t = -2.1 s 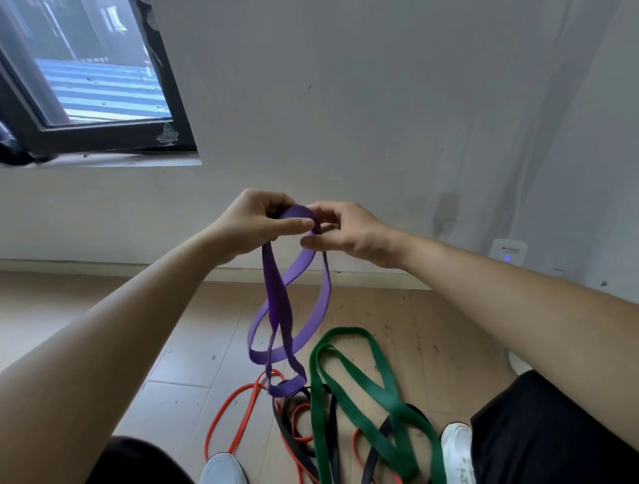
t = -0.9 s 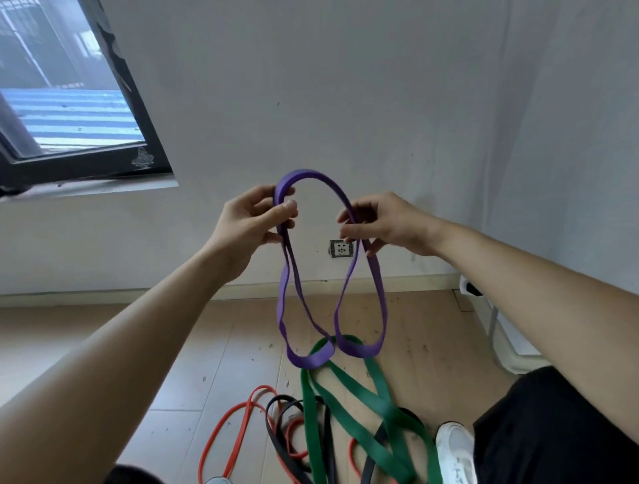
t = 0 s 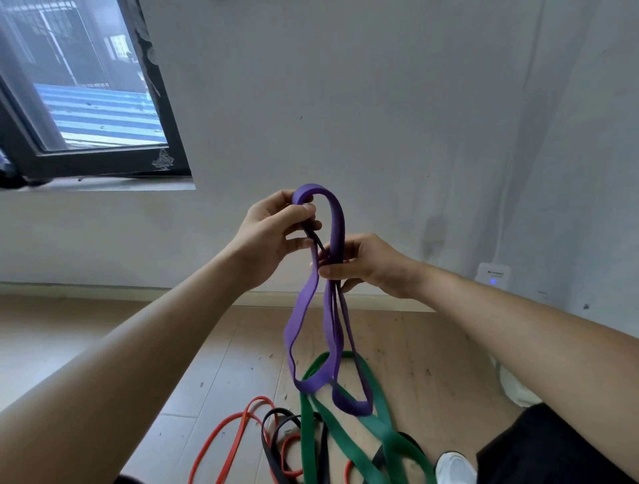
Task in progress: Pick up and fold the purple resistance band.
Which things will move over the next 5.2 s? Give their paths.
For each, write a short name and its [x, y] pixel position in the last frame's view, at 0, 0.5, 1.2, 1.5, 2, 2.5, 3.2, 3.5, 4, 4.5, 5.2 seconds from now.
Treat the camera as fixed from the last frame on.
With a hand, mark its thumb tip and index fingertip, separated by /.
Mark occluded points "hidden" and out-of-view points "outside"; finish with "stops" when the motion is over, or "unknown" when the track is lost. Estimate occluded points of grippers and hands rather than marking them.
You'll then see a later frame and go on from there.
purple resistance band: [329, 289] [329, 307] [340, 288] [351, 287] [342, 310] [341, 306] [332, 283] [332, 296] [329, 293] [328, 307] [327, 299]
left hand: [312, 212]/[313, 205] [314, 217]/[309, 211] [246, 196]/[253, 199] [276, 273]/[279, 264] [333, 290]/[331, 272] [312, 256]/[313, 245] [318, 292]/[317, 277] [333, 286]/[328, 277] [317, 284]/[315, 275] [322, 270]/[319, 264] [311, 247]/[312, 238]
right hand: [322, 271]/[316, 262] [313, 286]/[311, 280] [332, 279]/[329, 265] [350, 268]/[344, 255] [342, 290]/[333, 269] [334, 297]/[332, 287] [331, 280]/[332, 277] [340, 300]/[338, 288] [346, 283]/[329, 266] [327, 295]/[321, 281] [327, 252]/[319, 213]

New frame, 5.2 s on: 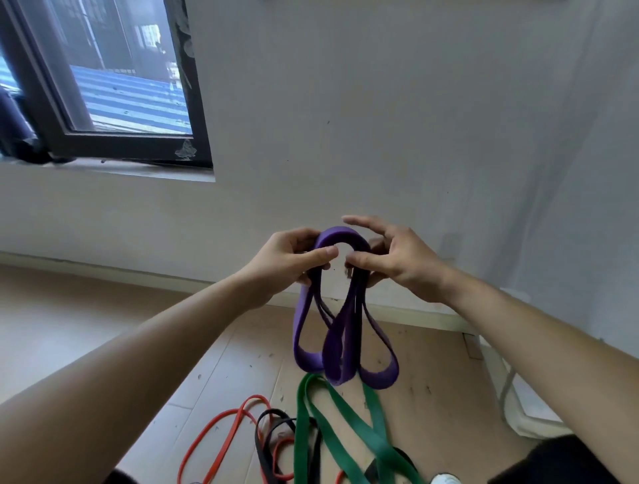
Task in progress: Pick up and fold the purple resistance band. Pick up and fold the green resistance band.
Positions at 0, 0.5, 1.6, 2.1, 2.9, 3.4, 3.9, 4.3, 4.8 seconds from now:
purple resistance band: [344, 304] [373, 274] [327, 321] [342, 321] [331, 327] [331, 329] [331, 324] [334, 331] [334, 331]
left hand: [334, 251]/[334, 242] [384, 292]/[335, 229] [315, 324]/[316, 315] [326, 333]/[327, 313] [314, 356]/[314, 343] [315, 360]/[313, 336] [306, 346]/[309, 333] [302, 358]/[297, 340] [298, 393]/[301, 379]
right hand: [349, 257]/[343, 218] [376, 223]/[373, 201] [361, 318]/[358, 305] [363, 332]/[366, 325] [350, 350]/[348, 341] [350, 344]/[352, 337] [351, 343]/[351, 332] [363, 382]/[368, 371] [364, 385]/[358, 382]

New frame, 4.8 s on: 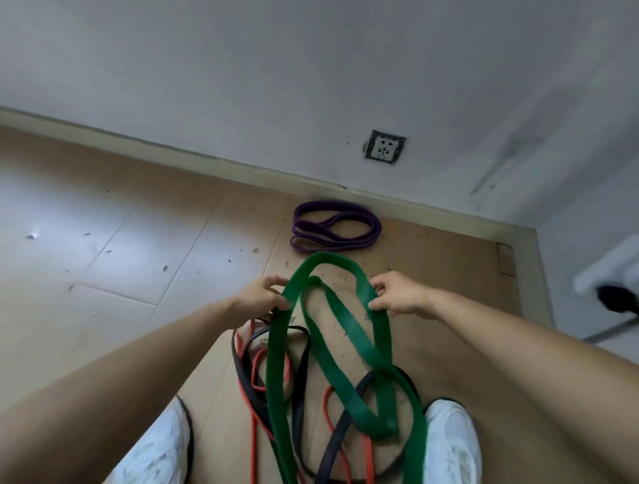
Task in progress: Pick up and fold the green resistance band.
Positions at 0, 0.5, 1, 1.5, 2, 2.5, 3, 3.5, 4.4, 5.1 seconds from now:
green resistance band: [341, 344] [342, 382] [390, 470] [328, 302] [364, 284] [363, 329] [345, 314] [328, 213] [424, 203] [348, 233]
left hand: [284, 307]/[290, 288] [290, 241]/[301, 221] unknown
right hand: [371, 306]/[364, 300] [413, 361]/[408, 346] unknown

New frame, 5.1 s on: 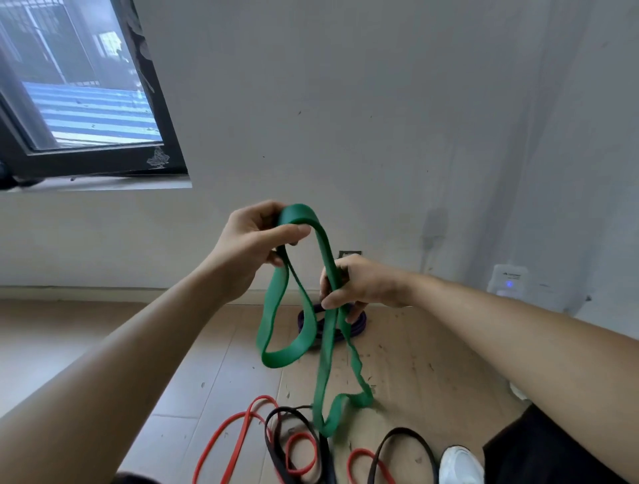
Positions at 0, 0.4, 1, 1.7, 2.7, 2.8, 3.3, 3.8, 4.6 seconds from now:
green resistance band: [319, 304] [316, 273] [333, 325] [318, 300] [355, 266] [347, 263] [337, 259] [311, 294] [337, 253]
left hand: [307, 230]/[305, 221] [253, 217]/[250, 207] [312, 261]/[312, 243] [325, 263]/[321, 241] [363, 251]/[361, 228] [357, 250]/[355, 229] [342, 243]/[339, 235] [346, 259]/[346, 242] [339, 268]/[331, 251]
right hand: [326, 305]/[326, 297] [337, 253]/[338, 244] [321, 252]/[321, 234] [323, 228]/[318, 211] [406, 151]/[399, 133] [412, 150]/[409, 134] [420, 168]/[415, 152] [359, 260]/[345, 216] [398, 205]/[385, 190]

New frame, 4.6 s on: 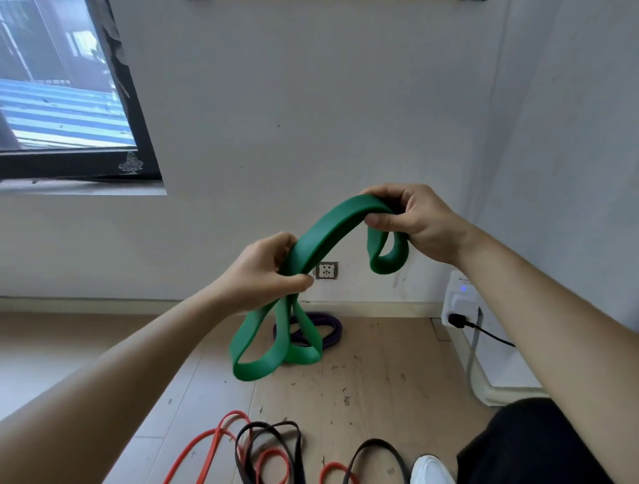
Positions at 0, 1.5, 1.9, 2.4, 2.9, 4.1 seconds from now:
green resistance band: [310, 264] [300, 313] [315, 300] [313, 315] [320, 330] [297, 346]
left hand: [311, 279]/[304, 262] [307, 273]/[299, 266] [308, 300]/[305, 278] [292, 298]/[301, 280] [306, 306]/[288, 262] [285, 355]/[279, 345]
right hand: [368, 220]/[357, 205] [313, 280]/[307, 269] [325, 253]/[319, 247] [324, 297]/[301, 251] [328, 271]/[315, 259] [321, 344]/[321, 335]

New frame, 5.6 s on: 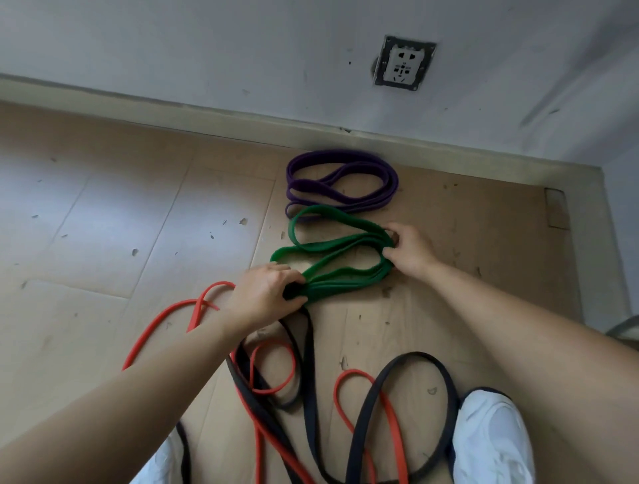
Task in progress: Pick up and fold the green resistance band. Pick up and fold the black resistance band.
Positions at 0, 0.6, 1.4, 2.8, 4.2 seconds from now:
green resistance band: [334, 254] [334, 237] [331, 253] stops
black resistance band: [324, 409] [324, 409] [327, 459] hidden hidden
left hand: [305, 298]/[304, 281] [305, 284]/[299, 250] [275, 384]/[279, 360] unknown
right hand: [387, 250]/[380, 228] [381, 241]/[385, 206] [365, 398]/[355, 374] unknown

